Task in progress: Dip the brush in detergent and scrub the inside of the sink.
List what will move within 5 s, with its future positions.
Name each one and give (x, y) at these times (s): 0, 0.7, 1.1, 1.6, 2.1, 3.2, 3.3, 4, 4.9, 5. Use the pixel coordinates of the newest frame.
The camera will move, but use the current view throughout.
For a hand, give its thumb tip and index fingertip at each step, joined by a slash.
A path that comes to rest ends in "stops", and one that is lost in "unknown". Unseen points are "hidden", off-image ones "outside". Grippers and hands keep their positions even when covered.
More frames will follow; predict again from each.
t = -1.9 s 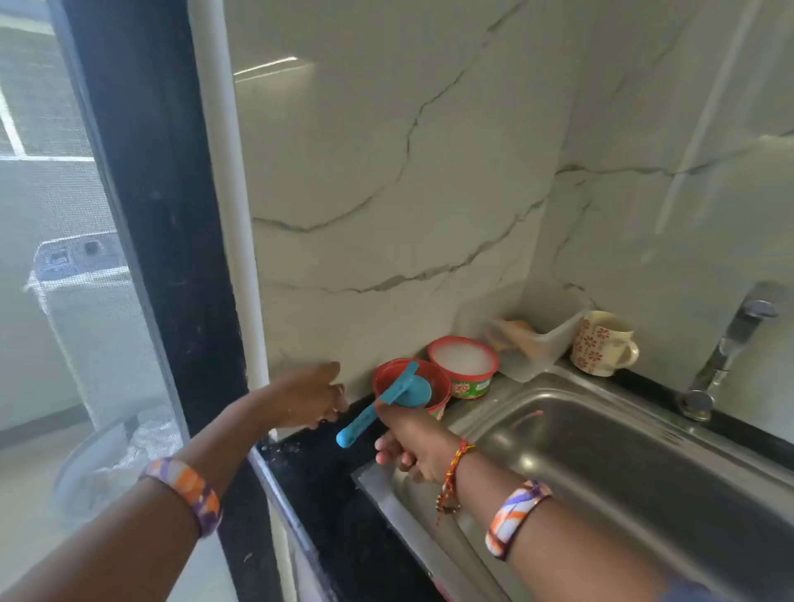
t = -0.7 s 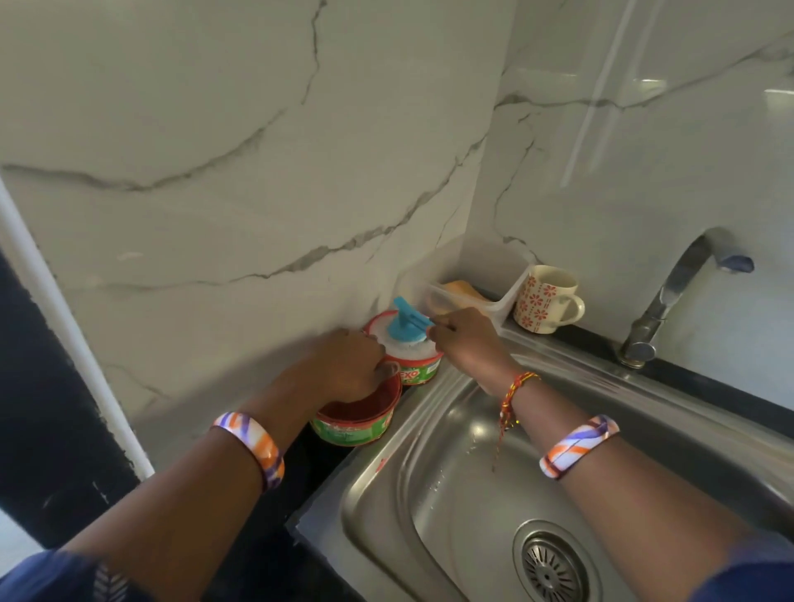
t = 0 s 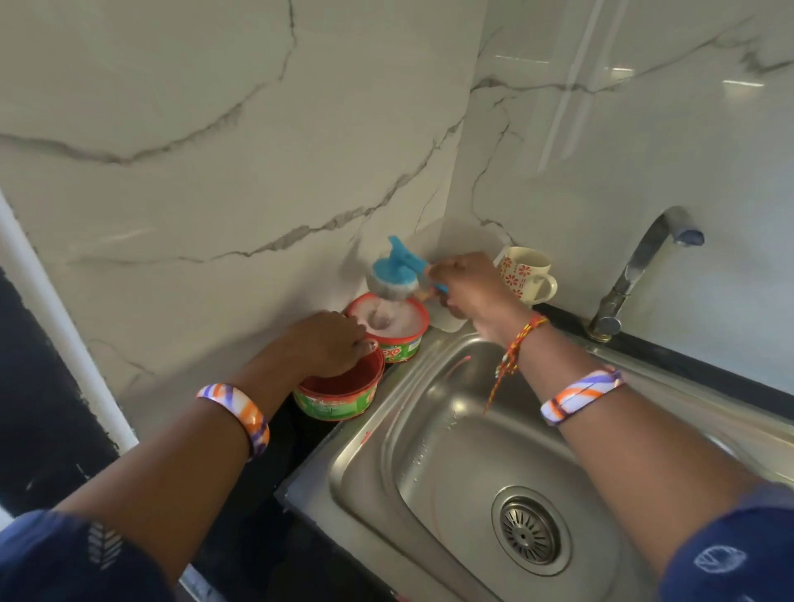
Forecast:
blue dish brush: (399, 269) (527, 434) (448, 477) (455, 464) (430, 503) (443, 510) (486, 424) (457, 480) (483, 467) (449, 540)
left hand: (375, 337)/(360, 333) (440, 421)/(424, 386) (409, 433)/(397, 378) (406, 419)/(401, 389) (415, 410)/(413, 381) (399, 411)/(400, 393) stops
right hand: (433, 270)/(428, 282) (552, 446)/(548, 452) (474, 487)/(454, 472) (475, 490)/(456, 470) (458, 505)/(435, 482) (483, 488)/(463, 475) (511, 430)/(501, 417) (483, 505)/(465, 492) (503, 485)/(491, 468) (486, 533)/(465, 514)

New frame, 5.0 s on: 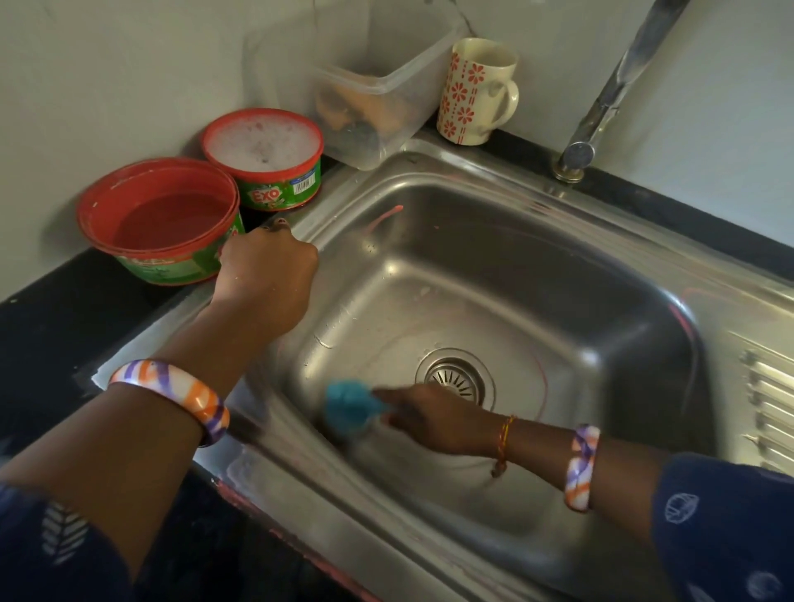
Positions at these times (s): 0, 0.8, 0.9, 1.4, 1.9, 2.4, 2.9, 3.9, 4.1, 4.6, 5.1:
blue dish brush: (352, 405) (416, 278) (339, 362) (343, 388) (391, 377) (432, 468) (482, 473) (383, 438) (483, 499) (435, 482) (408, 293)
left hand: (290, 269)/(295, 249) (291, 274)/(294, 252) (292, 271)/(295, 249) (290, 269)/(295, 246) (292, 271)/(295, 247) (291, 266)/(294, 247) (302, 265)/(297, 243) (223, 327)/(223, 301) (228, 322)/(223, 302) (233, 322)/(222, 307) (240, 316)/(230, 308)
right hand: (391, 398)/(375, 379) (421, 304)/(414, 295) (371, 364)/(357, 348) (387, 376)/(367, 363) (422, 378)/(403, 357) (445, 452)/(425, 446) (506, 475)/(482, 465) (409, 428)/(389, 419) (513, 489)/(481, 484) (469, 474)/(429, 463) (422, 296)/(416, 281)

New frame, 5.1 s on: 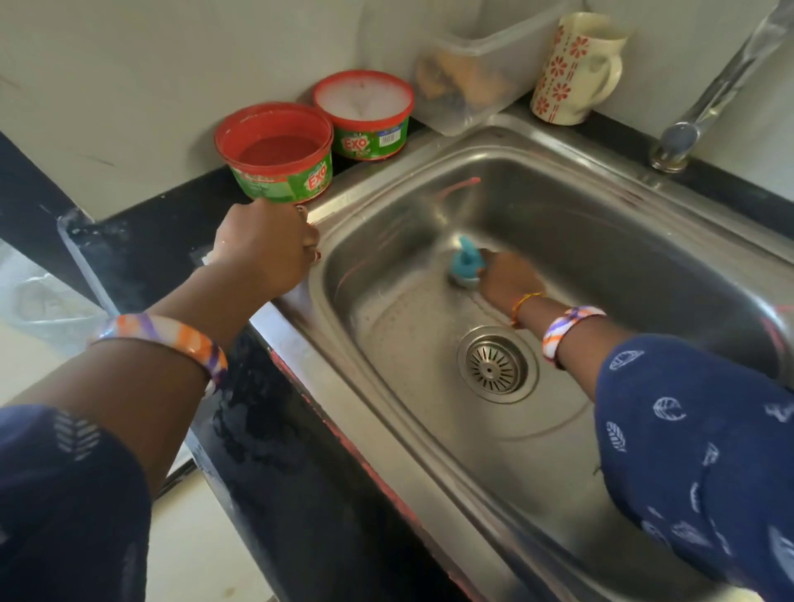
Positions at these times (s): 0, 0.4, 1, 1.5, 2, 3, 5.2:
blue dish brush: (468, 263) (443, 308) (530, 300) (458, 259) (497, 160) (349, 10) hidden
left hand: (315, 238)/(308, 233) (315, 238)/(311, 232) (397, 200)/(396, 187) (413, 182)/(424, 169) (391, 112)/(392, 118) (271, 182)/(277, 178) (414, 171)/(425, 168)
right hand: (481, 267)/(479, 254) (465, 317)/(454, 295) (534, 307)/(534, 298) (465, 277)/(479, 264) (528, 194)/(504, 159) (382, 5)/(362, 5) unknown

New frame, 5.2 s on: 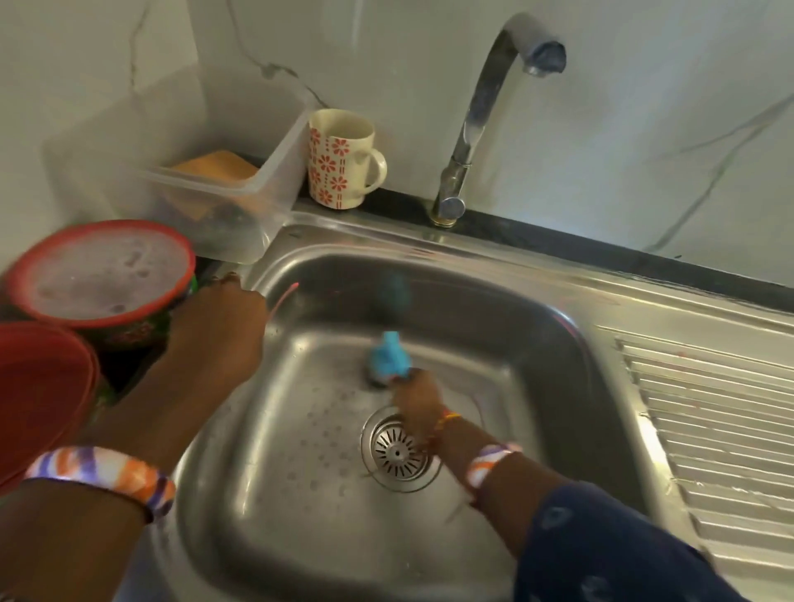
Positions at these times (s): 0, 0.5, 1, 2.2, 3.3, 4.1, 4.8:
blue dish brush: hidden (328, 354) (318, 360) (492, 506) (489, 526) (479, 381) (488, 487)
left hand: (231, 321)/(238, 305) (242, 308)/(248, 295) (244, 316)/(247, 281) (251, 319)/(243, 274) (237, 320)/(228, 287) (241, 321)/(236, 282) (241, 320)/(236, 279)

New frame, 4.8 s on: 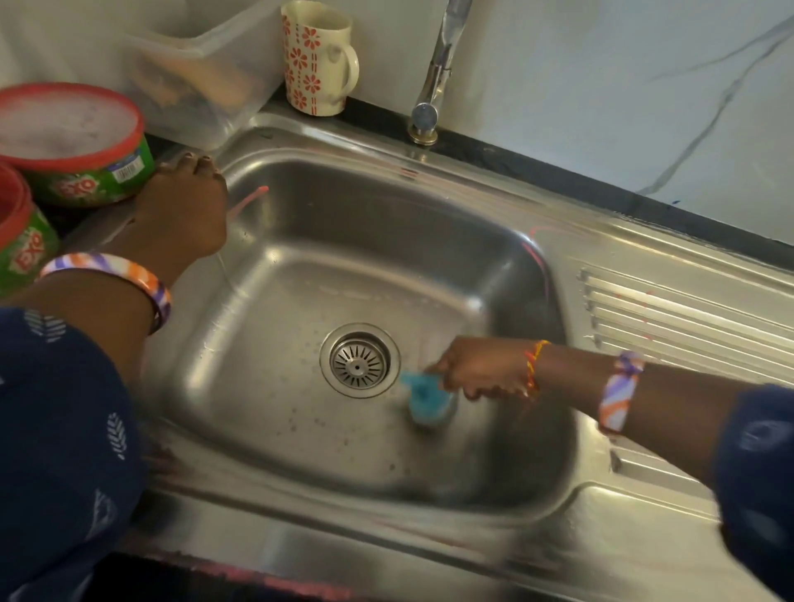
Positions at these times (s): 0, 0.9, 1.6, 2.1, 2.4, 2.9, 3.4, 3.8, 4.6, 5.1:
blue dish brush: (428, 395) (310, 443) (259, 429) (404, 383) (438, 350) (463, 307) (367, 376) (342, 354) (360, 299) (409, 308)
left hand: (202, 209)/(201, 171) (209, 212)/(211, 172) (204, 208)/(214, 170) (201, 212)/(215, 171) (201, 211)/(216, 171) (204, 213)/(218, 164) (208, 211)/(224, 163) (211, 206)/(227, 156) stops
right hand: (448, 383)/(435, 389) (325, 423)/(303, 412) (284, 408)/(258, 394) (419, 391)/(393, 377) (457, 339)/(436, 329) (469, 317)/(464, 315) (384, 367)/(372, 366) (363, 358)/(348, 342) (368, 305)/(363, 301) (411, 309)/(407, 305)

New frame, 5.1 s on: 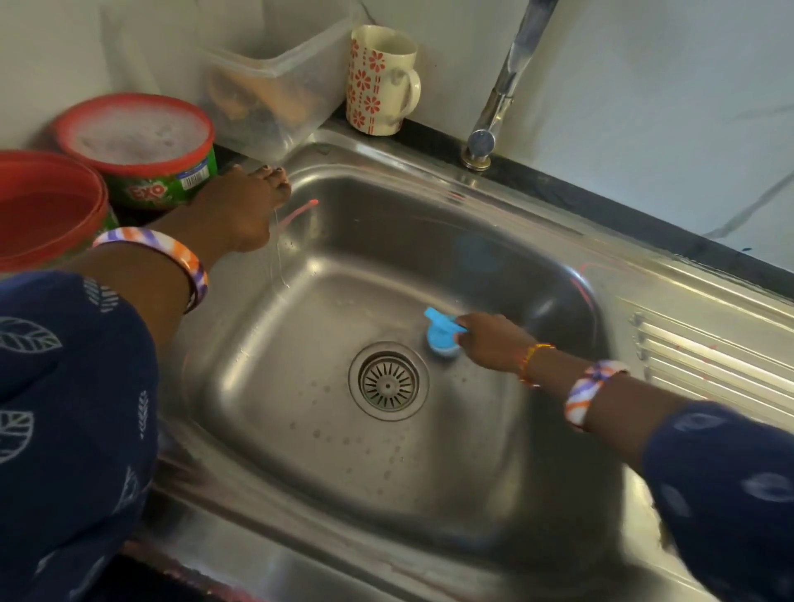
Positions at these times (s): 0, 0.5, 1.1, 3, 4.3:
blue dish brush: (444, 333) (413, 302) (326, 249) (287, 307) (290, 303)
right hand: (447, 334)/(442, 329) (410, 310)/(417, 307) (310, 263)/(306, 245) (303, 286)/(311, 289) (328, 299)/(318, 283)

